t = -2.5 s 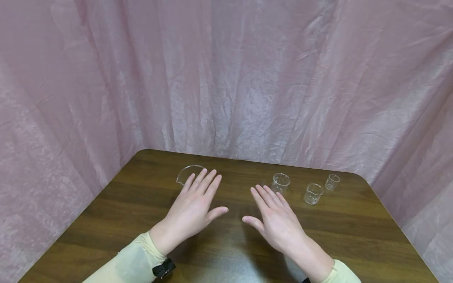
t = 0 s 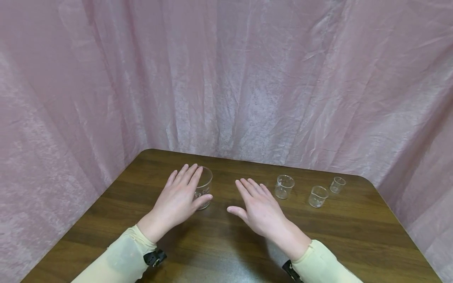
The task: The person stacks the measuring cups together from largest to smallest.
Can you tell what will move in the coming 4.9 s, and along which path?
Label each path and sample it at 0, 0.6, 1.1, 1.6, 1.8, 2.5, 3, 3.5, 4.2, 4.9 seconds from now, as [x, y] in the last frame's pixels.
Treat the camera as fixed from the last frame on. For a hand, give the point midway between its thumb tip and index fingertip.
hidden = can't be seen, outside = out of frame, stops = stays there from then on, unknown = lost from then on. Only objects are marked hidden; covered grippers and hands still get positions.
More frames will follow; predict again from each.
large glass beaker: [200, 187] [200, 187] [200, 187] [200, 187] [198, 187] [202, 189] [206, 191] [213, 194] [224, 199] [235, 202]
left hand: [204, 182] [200, 180] [196, 178] [192, 178] [193, 178] [198, 179] [202, 182] [208, 185] [220, 189] [232, 192]

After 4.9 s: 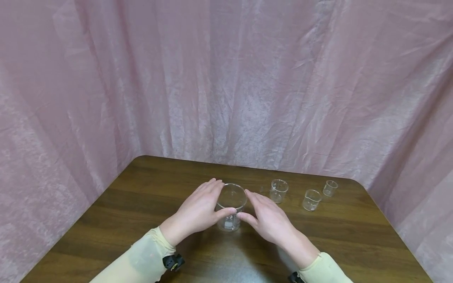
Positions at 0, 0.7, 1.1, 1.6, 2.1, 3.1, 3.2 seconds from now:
large glass beaker: [230, 207] [238, 210] [241, 212] [241, 214] stops
left hand: [227, 197] [236, 201] [240, 204] [238, 202] [240, 204] stops
right hand: [240, 201] [246, 204] [248, 205] [248, 204] stops

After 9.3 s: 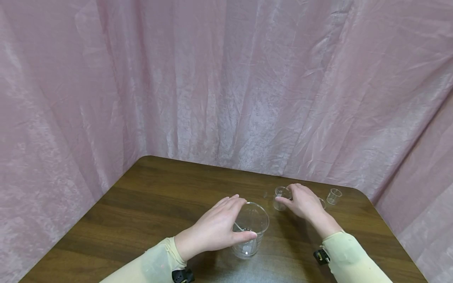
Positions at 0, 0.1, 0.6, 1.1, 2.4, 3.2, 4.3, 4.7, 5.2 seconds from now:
right hand: [280, 194] [279, 194] [278, 194] [277, 192] [274, 196] stops

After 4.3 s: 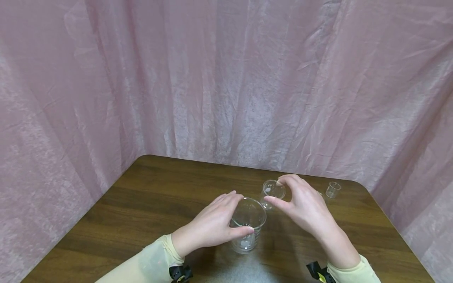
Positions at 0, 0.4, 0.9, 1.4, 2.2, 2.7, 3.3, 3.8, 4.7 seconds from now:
medium glass beaker: [272, 194] [272, 193] [272, 194] [268, 198] [262, 202] [259, 206] [256, 211] [254, 214] [250, 216]
right hand: [270, 190] [270, 189] [269, 190] [265, 193] [259, 198] [255, 201] [251, 205] [249, 207] [246, 211]

